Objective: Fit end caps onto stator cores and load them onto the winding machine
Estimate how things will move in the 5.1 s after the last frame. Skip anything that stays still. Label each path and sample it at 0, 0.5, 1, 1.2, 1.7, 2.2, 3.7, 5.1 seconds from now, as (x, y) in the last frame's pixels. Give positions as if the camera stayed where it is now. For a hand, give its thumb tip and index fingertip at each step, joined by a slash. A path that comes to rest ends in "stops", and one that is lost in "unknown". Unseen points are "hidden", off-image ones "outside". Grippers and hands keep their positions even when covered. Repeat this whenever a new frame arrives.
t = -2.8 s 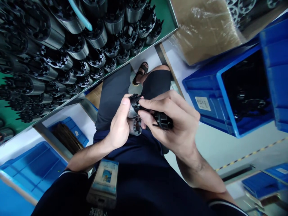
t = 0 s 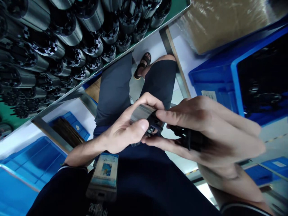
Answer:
steel stator core: (142, 116) (125, 103) (130, 126) (116, 104) (120, 95) (124, 96) (132, 97) (147, 106)
steel stator core: (135, 142) (134, 124) (131, 125) (129, 125) (127, 118) (129, 120) (134, 112) (146, 122)
black plastic end cap: (154, 123) (136, 105) (144, 128) (126, 104) (129, 93) (131, 95) hidden hidden
black plastic end cap: hidden (187, 117) (176, 116) (174, 124) (142, 118) (140, 119) hidden hidden
black plastic end cap: hidden hidden hidden hidden (160, 123) (174, 127) hidden hidden
left hand: (157, 121)/(161, 116) (140, 99)/(138, 98) (165, 141)/(149, 119) (131, 111)/(132, 98) (125, 75)/(133, 82) (123, 76)/(132, 82) (135, 86)/(138, 92) (157, 96)/(154, 102)

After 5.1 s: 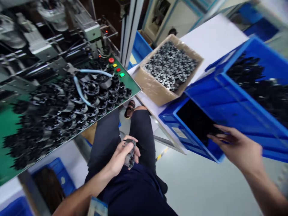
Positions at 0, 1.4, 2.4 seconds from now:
steel stator core: (130, 147) (125, 146) (118, 133)
steel stator core: (130, 161) hidden (118, 148)
black plastic end cap: (217, 132) (132, 144) (122, 133)
left hand: (132, 140)/(135, 143) (127, 150)/(137, 131) (113, 123)/(126, 127)
right hand: (208, 132)/(214, 126) (123, 160)/(131, 143) (124, 158)/(120, 147)

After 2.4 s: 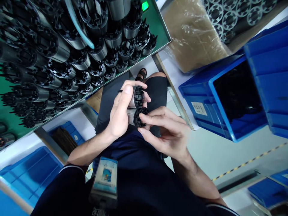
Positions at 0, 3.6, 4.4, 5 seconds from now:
black plastic end cap: hidden hidden outside (170, 97)
left hand: (128, 79)/(145, 89) outside outside (152, 117)/(140, 104)
right hand: (137, 128)/(137, 114) outside outside (165, 96)/(170, 83)

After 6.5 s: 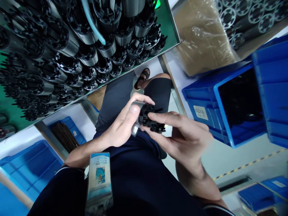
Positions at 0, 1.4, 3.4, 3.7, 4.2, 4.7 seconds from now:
steel stator core: (139, 112) (132, 98) (134, 111) (133, 110) (135, 107) (141, 106)
steel stator core: (135, 129) (133, 119) (135, 123) (132, 119) (132, 119) (140, 121)
black plastic end cap: (147, 115) (138, 97) hidden hidden hidden hidden
black plastic end cap: (158, 125) (140, 121) hidden hidden hidden hidden
left hand: (135, 106)/(152, 105) (115, 77)/(142, 93) (130, 103)/(140, 108) (128, 102)/(138, 107) (138, 95)/(140, 104) (144, 95)/(146, 100)
right hand: (143, 128)/(149, 114) (137, 132)/(142, 118) (216, 111)/(212, 109) (216, 113)/(214, 113) (222, 109)/(223, 109) unknown

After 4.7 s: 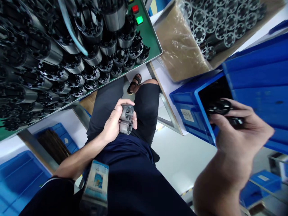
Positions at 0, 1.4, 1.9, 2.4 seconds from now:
steel stator core: (126, 112) (125, 127) (124, 127) (120, 123)
steel stator core: (126, 127) (120, 144) (118, 145) (122, 142)
black plastic end cap: hidden (132, 132) (130, 132) (126, 124)
black plastic end cap: hidden (149, 141) (150, 139) (143, 134)
left hand: (126, 103)/(132, 106) (127, 130)/(136, 118) (121, 122)/(140, 116) (112, 112)/(134, 114)

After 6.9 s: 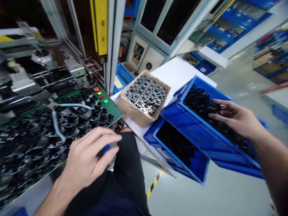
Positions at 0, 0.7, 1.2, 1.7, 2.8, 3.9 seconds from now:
steel stator core: hidden hidden (131, 142) (93, 177) (81, 174) (83, 173)
steel stator core: hidden hidden (129, 161) (89, 204) (82, 199) (81, 197)
black plastic end cap: hidden hidden (203, 126) (99, 177) (88, 174) (89, 171)
black plastic end cap: hidden hidden (220, 114) (108, 158) (110, 172) (93, 194)
left hand: (115, 142)/(120, 139) (143, 99)/(145, 97) (131, 132)/(133, 140) (85, 167)/(106, 157) (84, 170)/(96, 164) (75, 162)/(96, 161)
right hand: (207, 112)/(211, 101) (217, 104)/(222, 101) (204, 124)/(209, 121) (106, 170)/(92, 177) (109, 186)/(102, 174) (96, 208)/(88, 193)

